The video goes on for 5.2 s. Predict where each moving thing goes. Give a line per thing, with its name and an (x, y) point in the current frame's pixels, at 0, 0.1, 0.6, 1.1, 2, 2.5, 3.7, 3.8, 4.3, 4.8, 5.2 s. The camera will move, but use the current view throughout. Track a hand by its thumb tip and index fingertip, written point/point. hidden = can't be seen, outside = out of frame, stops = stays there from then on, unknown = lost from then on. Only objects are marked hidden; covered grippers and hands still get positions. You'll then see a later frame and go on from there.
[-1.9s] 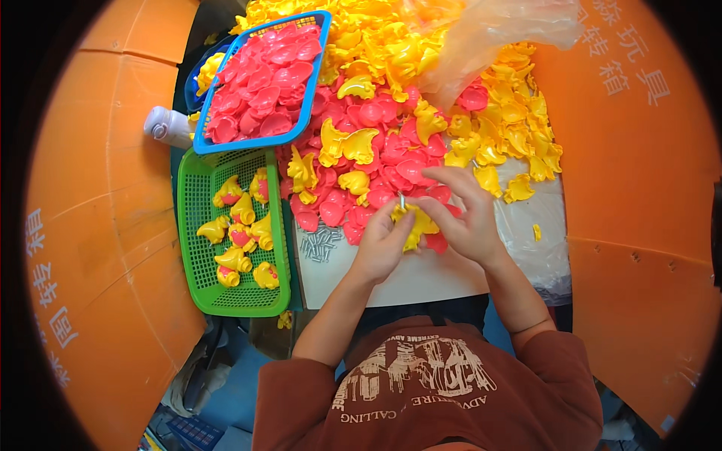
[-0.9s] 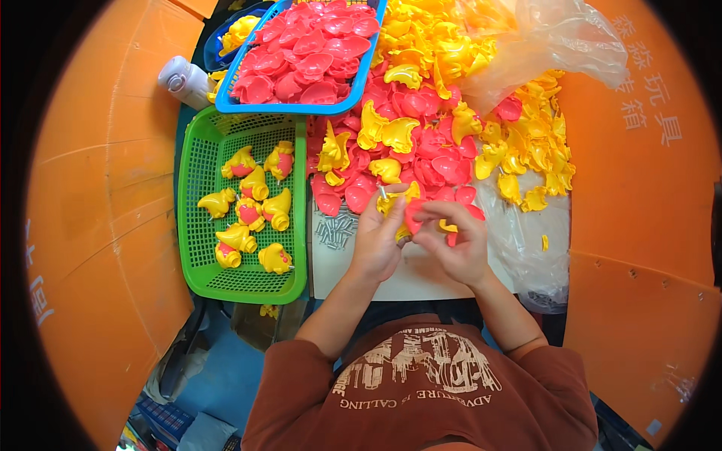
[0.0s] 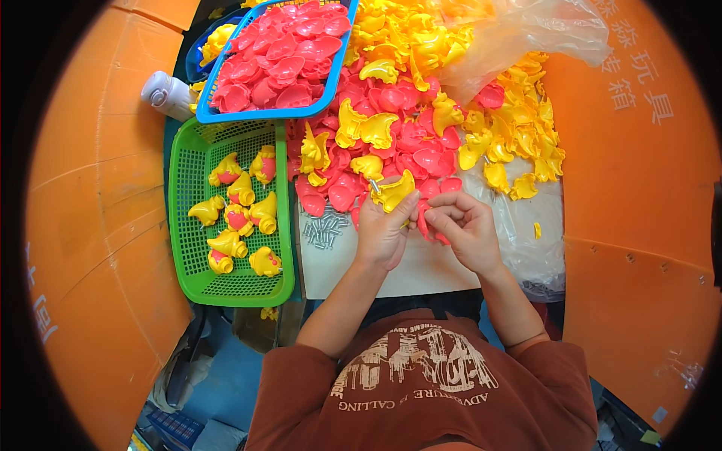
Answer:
yellow toy body half with metal pin: (394, 194) (389, 191) (412, 188) (420, 189) (423, 190) (426, 191) (356, 219) (364, 218) (396, 219) (409, 225) (406, 224)
pink toy belly piece: (424, 216) (419, 215) (413, 202) (414, 204) (414, 207) (413, 209) (342, 228) (351, 226) (383, 225) (400, 230) (396, 229)
left hand: (411, 194)/(401, 179) (407, 190)/(396, 176) (374, 180)/(412, 168) (380, 183)/(421, 171) (385, 183)/(423, 168) (392, 186)/(429, 168) (323, 212)/(349, 200) (331, 211)/(358, 199) (369, 204)/(393, 197) (386, 207)/(410, 197) (379, 206)/(405, 193)
right hand: (431, 219)/(430, 201) (422, 224)/(424, 204) (417, 213)/(427, 182) (426, 215)/(423, 197) (426, 220)/(424, 201) (427, 223)/(421, 205) (423, 192)/(425, 186) (421, 201)/(424, 196) (422, 211)/(423, 202) (417, 217)/(413, 200) (415, 213)/(411, 197)

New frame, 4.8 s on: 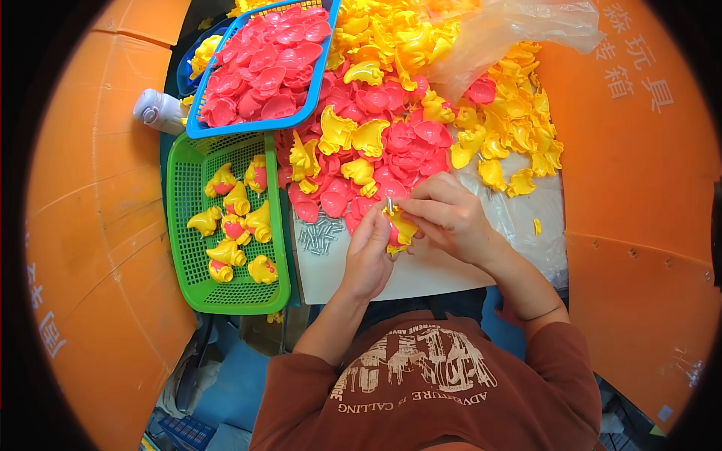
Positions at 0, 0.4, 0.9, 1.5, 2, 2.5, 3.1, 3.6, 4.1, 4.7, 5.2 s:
yellow toy body half with metal pin: (400, 228) (398, 227) (356, 203) (399, 199) (410, 196) (411, 194) (406, 196) (422, 212) (424, 202) (429, 193) (431, 195)
pink toy belly piece: (391, 233) (387, 233) (342, 213) (385, 202) (392, 200) (386, 195) hidden hidden hidden (414, 200) (414, 203)
yellow toy body half: (369, 138) (369, 138) (388, 158) (411, 183) (418, 185) (418, 187) (410, 191) (425, 216) (426, 207) (432, 191) (434, 194)
left hand: (376, 211)/(401, 200) (369, 210)/(396, 196) (318, 198)/(347, 181) (366, 187)/(394, 162) (369, 190)/(389, 159) (374, 200)/(390, 162) (387, 211)/(394, 173) (411, 228)/(405, 183) (417, 219)/(408, 176) (425, 207)/(406, 170) (425, 213)/(409, 173)
right hand: (408, 220)/(402, 204) (406, 217)/(401, 201) (347, 141)/(337, 107) (422, 212)/(439, 187) (431, 218)/(443, 191) (425, 225)/(438, 200) (421, 231)/(428, 207) (448, 190)/(427, 176) (452, 181)/(433, 169) (445, 151)/(431, 145) (429, 218)/(424, 167)

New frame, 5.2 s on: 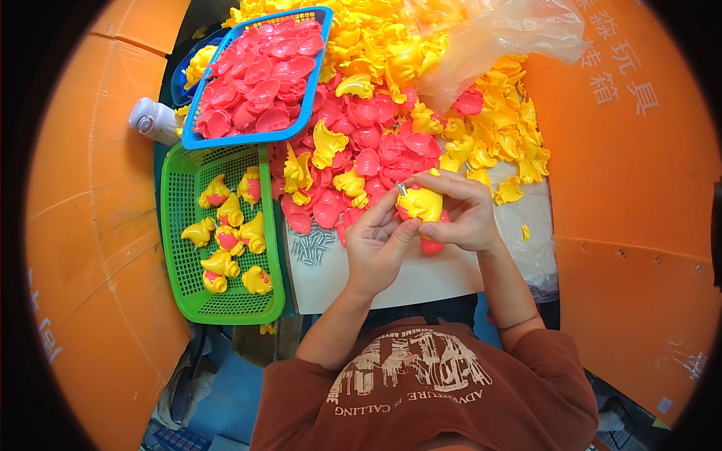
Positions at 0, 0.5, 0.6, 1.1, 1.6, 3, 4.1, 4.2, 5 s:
yellow toy body half with metal pin: (420, 205) (403, 206) (413, 221) (405, 234) (232, 235) (249, 236) stops
pink toy belly piece: (404, 213) hidden hidden hidden (228, 257) hidden hidden hidden hidden
yellow toy body half: (423, 204) (406, 206) (415, 221) (409, 236) (234, 235) (250, 236) stops
yellow toy body half: (425, 120) (425, 120) (425, 120) (425, 120) (425, 120) (394, 211) (367, 217) (367, 217) (381, 210)
left hand: (415, 223)/(399, 185) (399, 216)/(387, 192) (413, 233)/(396, 204) (409, 249)/(380, 216) (239, 247)/(212, 235) (379, 204)/(378, 185) (326, 201)/(372, 191) (327, 200)/(374, 192) (337, 193)/(390, 183)
right hand: (419, 228)/(413, 178) (415, 199)/(405, 176) (432, 186)/(410, 194) (438, 208)/(407, 228) (417, 156)/(428, 144) (411, 229)/(411, 211) (406, 178)/(405, 170) (405, 177)/(405, 170) (411, 206)/(413, 192)

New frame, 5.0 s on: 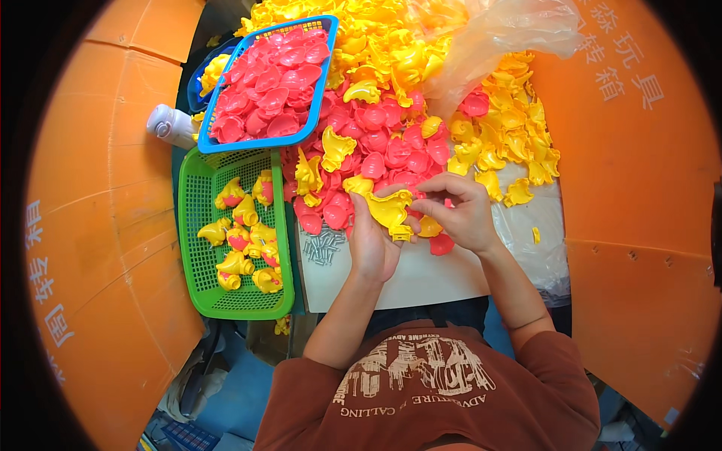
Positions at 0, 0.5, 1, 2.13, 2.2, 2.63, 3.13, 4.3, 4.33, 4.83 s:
yellow toy body half: (390, 211) (396, 206) (334, 150) stops
yellow toy belly piece: (429, 227) (429, 227) (429, 227) (431, 217) (418, 219) (200, 149) hidden hidden hidden hidden
yellow toy body half: (490, 184) (490, 184) (490, 184) (490, 184) (490, 184) (490, 184) (459, 178) (399, 249) stops
left hand: (347, 194)/(398, 185) (393, 205)/(388, 198) (381, 194)/(371, 173) (428, 215)/(433, 204) (424, 217)/(424, 203) (192, 146)/(192, 142) (382, 198)/(377, 164) (401, 234)/(403, 220) stops
right hand: (418, 207)/(421, 193) (435, 201)/(435, 183) (463, 182)/(459, 166) (443, 219)/(440, 208) (436, 221)/(432, 208) (493, 209)/(490, 191) (471, 206)/(470, 193) (407, 232)/(407, 221) stops

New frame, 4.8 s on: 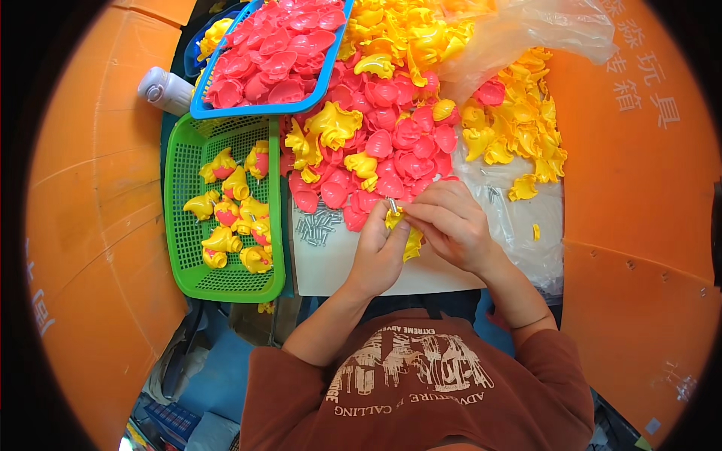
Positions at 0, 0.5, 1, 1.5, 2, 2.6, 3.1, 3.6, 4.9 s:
yellow toy body half: (406, 235) (409, 232) (377, 208) (406, 197) (405, 194) (404, 190) (404, 189) (400, 187) (423, 190)
pink toy belly piece: hidden hidden (430, 213) (416, 211) (424, 194) (420, 198) (423, 195) (420, 189) (413, 203)
small metal pin: (393, 206) (393, 203) (353, 193) (381, 188) (385, 180) (383, 180) (383, 178) (382, 178) (400, 180)
left hand: (408, 219)/(411, 201) (410, 220)/(413, 202) (368, 200)/(374, 184) (397, 188)/(400, 175) (357, 178)/(402, 163) (393, 179)/(407, 169) (401, 182)/(400, 164) (386, 187)/(399, 160) (379, 176)/(421, 167)
right hand: (417, 219)/(412, 204) (418, 216)/(409, 207) (442, 229)/(437, 221) (412, 234)/(418, 217) (429, 207)/(428, 203) (418, 227)/(423, 205) (431, 215)/(434, 200) (422, 219)/(426, 208) (428, 220)/(428, 212)

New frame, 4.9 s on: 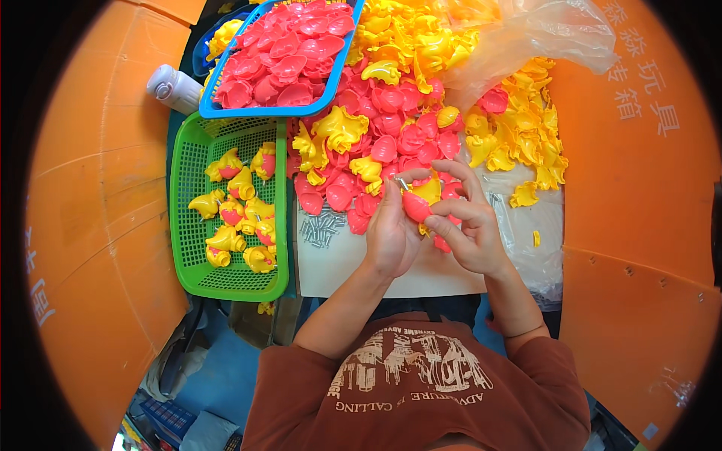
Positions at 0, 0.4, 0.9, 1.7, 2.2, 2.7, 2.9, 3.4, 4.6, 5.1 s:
yellow toy body half: (343, 129) (343, 129) (343, 129) (395, 143) (433, 156) (441, 151) stops
yellow toy body half: (425, 195) (427, 198) (382, 198) (377, 203) (395, 201) (411, 211) (414, 206) (414, 211) (414, 216) (408, 219)
pink toy belly piece: (415, 207) (414, 212) (375, 212) (366, 200) (383, 215) (403, 222) (404, 222) (407, 221) (405, 225) (396, 224)
small metal pin: (403, 185) (406, 188) (358, 191) (357, 176) (375, 181) (395, 189) (396, 187) (398, 188) (403, 191) (396, 193)
left hand: (383, 180)/(424, 173) (382, 181)/(423, 173) (360, 193)/(376, 179) (349, 184)/(373, 166) (367, 192)/(390, 175) (389, 200)/(405, 181) (391, 196)/(407, 181) (395, 200)/(406, 183) (393, 201)/(405, 190) (384, 201)/(399, 195)
right hand: (430, 224)/(430, 216) (429, 229)/(430, 220) (397, 178)/(393, 158) (394, 184)/(389, 168) (426, 194)/(426, 184) (424, 192)/(415, 179) (440, 187)/(434, 172) (429, 202)/(421, 182) (432, 207)/(422, 192) (418, 211)/(420, 203)

